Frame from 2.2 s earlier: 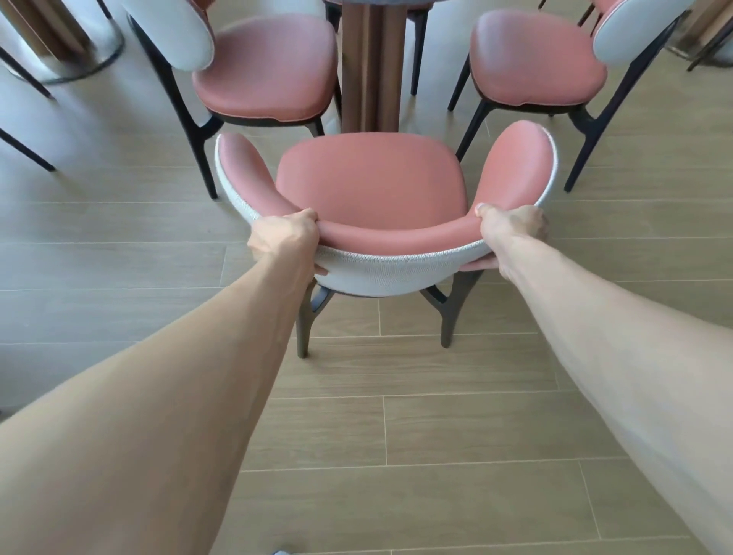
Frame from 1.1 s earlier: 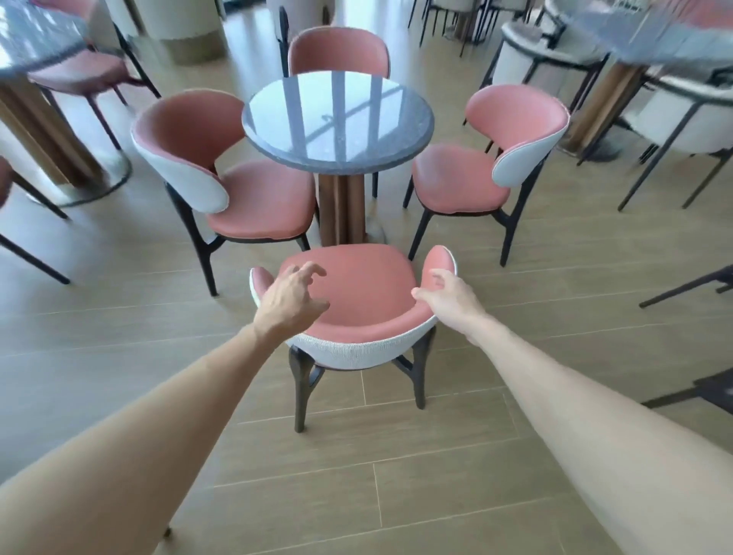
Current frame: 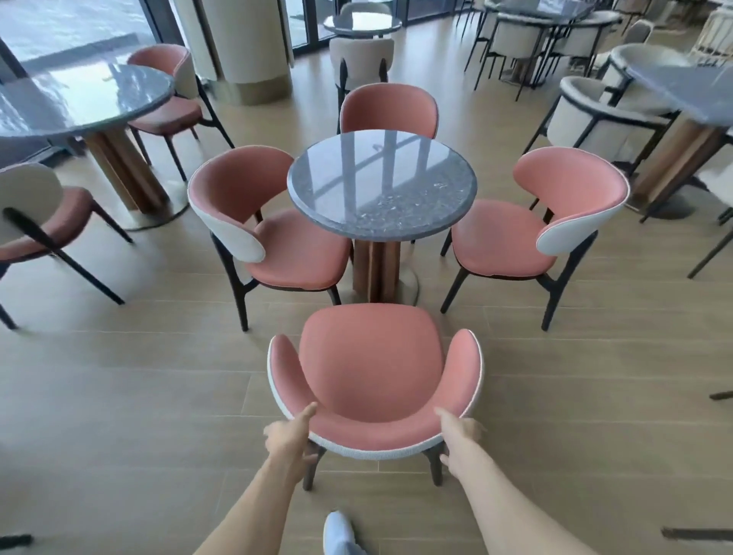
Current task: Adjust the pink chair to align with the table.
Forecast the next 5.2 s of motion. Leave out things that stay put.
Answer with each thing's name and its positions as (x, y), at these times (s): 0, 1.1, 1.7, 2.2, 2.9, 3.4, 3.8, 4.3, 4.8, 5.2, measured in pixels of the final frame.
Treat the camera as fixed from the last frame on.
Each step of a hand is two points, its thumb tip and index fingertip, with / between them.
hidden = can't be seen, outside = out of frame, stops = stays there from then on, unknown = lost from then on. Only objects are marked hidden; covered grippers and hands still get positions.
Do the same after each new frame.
pink chair with curved back: (373, 383) (388, 333) (389, 333) (387, 342) (385, 335) (483, 253) stops
left hand: (322, 407)/(303, 427) (356, 353)/(341, 355) (360, 347)/(345, 352) (354, 354)/(342, 356) (350, 339)/(337, 346) (377, 236)/(377, 233) (513, 185)/(519, 181) (583, 119)/(589, 117) (669, 61)/(679, 59) (680, 66)/(685, 64)
right hand: (431, 409)/(455, 429) (433, 363)/(443, 368) (435, 357)/(442, 362) (430, 368)/(439, 367) (424, 352)/(434, 360) (479, 290)/(478, 291) (614, 180)/(602, 174) (684, 116)/(672, 109) outside (725, 46)/(720, 44)

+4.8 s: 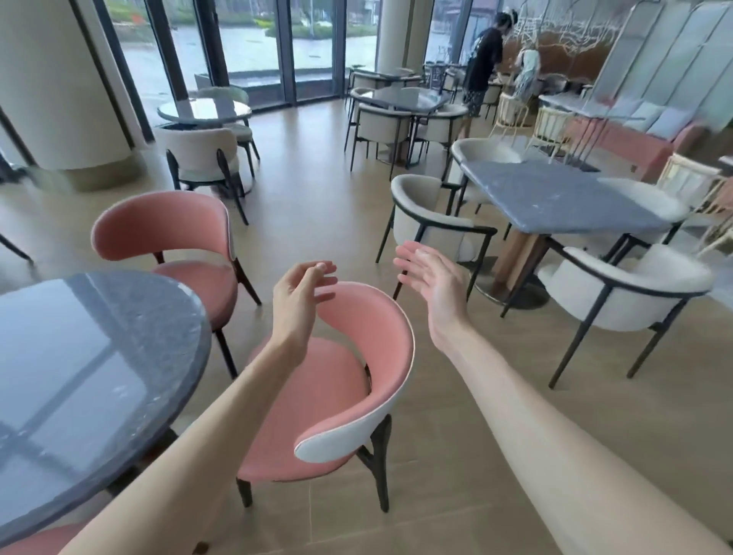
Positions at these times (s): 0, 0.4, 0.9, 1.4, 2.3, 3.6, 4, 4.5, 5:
pink chair with curved back: (326, 395) (326, 395) (326, 395) (326, 395) (336, 382) (270, 334) stops
left hand: (318, 271)/(332, 268) (380, 249)/(388, 244) (348, 288)/(351, 283) (384, 356)/(381, 360) (398, 363)/(397, 375) (277, 264)/(268, 265) (268, 147)/(268, 143) (212, 137)/(213, 134) (161, 134)/(158, 131)
right hand: (419, 256)/(405, 247) (442, 216)/(432, 214) (407, 227)/(400, 228) (387, 280)/(386, 285) (392, 317)/(386, 319) (302, 229)/(295, 231) (284, 131)/(279, 129) (235, 120)/(230, 122) (172, 116)/(169, 117)

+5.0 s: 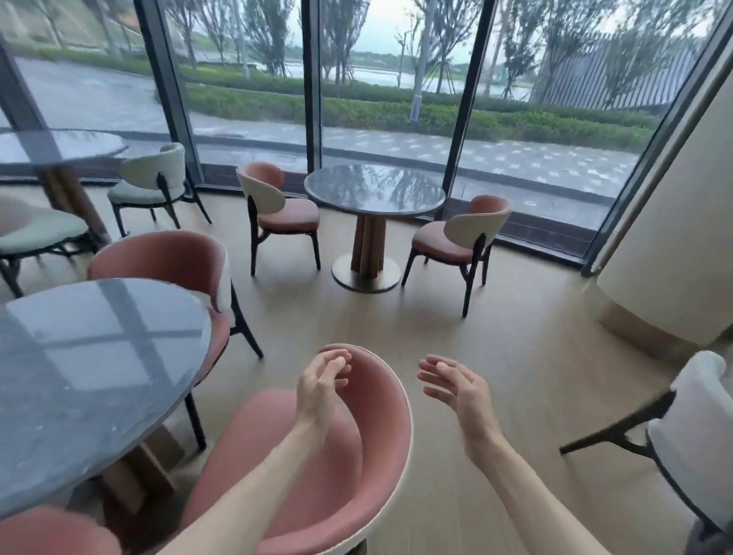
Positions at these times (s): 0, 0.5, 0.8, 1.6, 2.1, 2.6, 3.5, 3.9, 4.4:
pink chair with curved back: (315, 463) (315, 463) (315, 463) (315, 463) (320, 460) (300, 454) (259, 366) stops
left hand: (337, 363)/(349, 357) (342, 370)/(349, 358) (348, 374)/(351, 365) (414, 440)/(411, 449) (381, 466)/(376, 492) (361, 462)/(354, 484) (295, 332)/(284, 339) (302, 171)/(295, 170) (237, 155)/(232, 154)
right hand: (438, 368)/(423, 364) (435, 322)/(424, 325) (413, 320)/(404, 324) (414, 373)/(418, 376) (395, 412)/(395, 418) (378, 407)/(375, 411) (315, 278)/(313, 281) (300, 160)/(293, 163) (248, 133)/(239, 137)

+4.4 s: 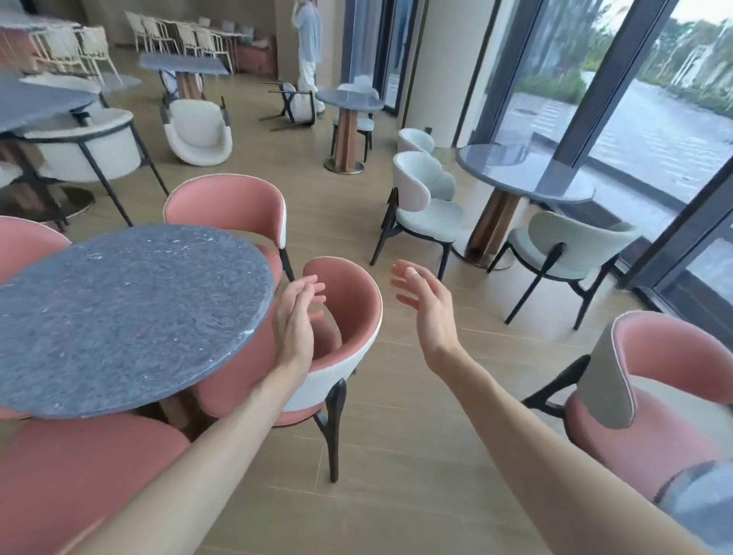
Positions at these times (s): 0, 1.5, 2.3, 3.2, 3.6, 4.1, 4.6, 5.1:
pink chair with curved back: (315, 343) (315, 343) (315, 343) (307, 349) (299, 355) (297, 367) (298, 378) (281, 381)
left hand: (308, 286)/(323, 279) (317, 240)/(314, 234) (361, 307)/(366, 304) (364, 323)/(365, 334) (359, 324)/(358, 335) (368, 337)/(368, 342) (367, 334)/(373, 346) (354, 339)/(360, 346)
right hand: (407, 271)/(392, 266) (316, 212)/(309, 219) (364, 279)/(358, 284) (365, 295)/(363, 300) (362, 297)/(360, 298) (370, 306)/(368, 303) (371, 305)/(368, 304) (359, 303)/(358, 305)

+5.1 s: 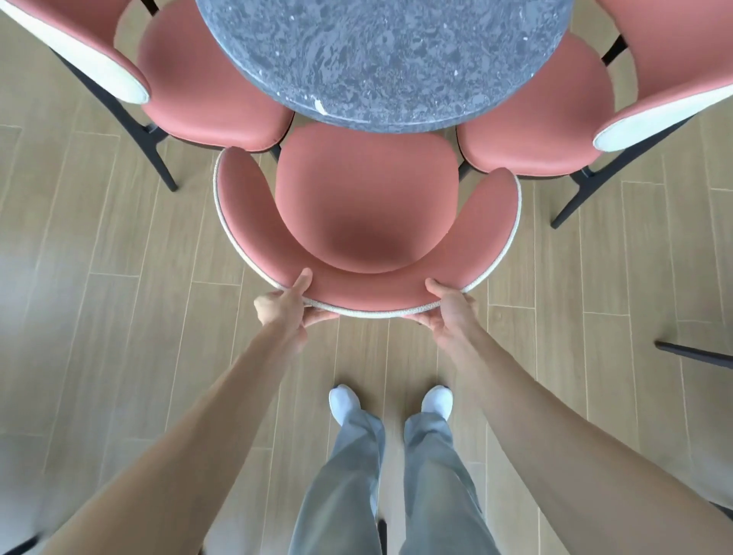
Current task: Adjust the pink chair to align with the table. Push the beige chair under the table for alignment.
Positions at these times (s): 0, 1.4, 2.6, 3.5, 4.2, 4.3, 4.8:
pink chair with curved back: (366, 220) (391, 172) (391, 172) (391, 172) hidden hidden hidden
left hand: (318, 277)/(311, 290) outside/(103, 502) outside outside outside outside outside
right hand: (417, 285)/(424, 285) (323, 361)/(306, 353) outside outside outside outside outside

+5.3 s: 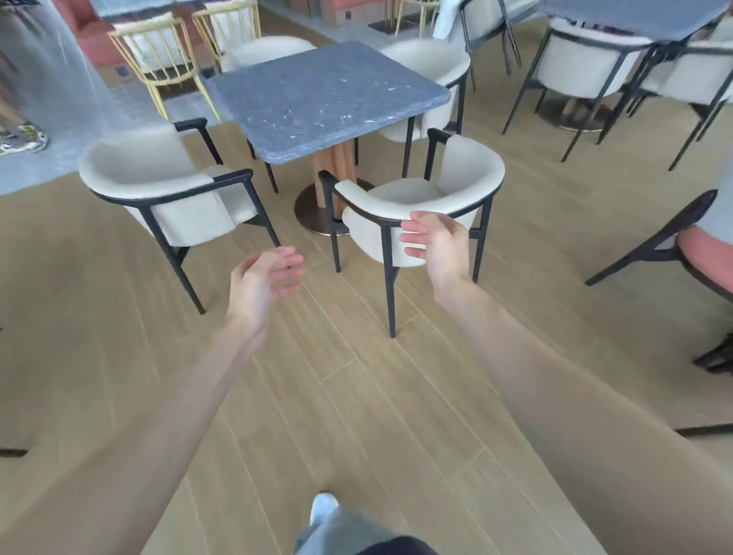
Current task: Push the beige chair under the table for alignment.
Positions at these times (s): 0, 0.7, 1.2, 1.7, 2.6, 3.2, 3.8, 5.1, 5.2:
beige armchair with black frame: (412, 206) (412, 206) (412, 206) (412, 206) (419, 205) (405, 186) (402, 174) (410, 161) (413, 156)
left hand: (282, 259)/(295, 257) (392, 177)/(391, 187) (411, 174)/(410, 185) (447, 195)/(438, 219) (433, 199)/(424, 215) (416, 182)/(408, 198) (409, 175)/(402, 195) (400, 183)/(396, 197) (396, 183)/(392, 191)
right hand: (420, 225)/(409, 224) (465, 173)/(461, 180) (481, 162)/(480, 166) (479, 180)/(485, 189) (473, 178)/(476, 189) (453, 163)/(457, 174) (445, 156)/(448, 166) (445, 164)/(452, 172) (448, 161)/(456, 167)

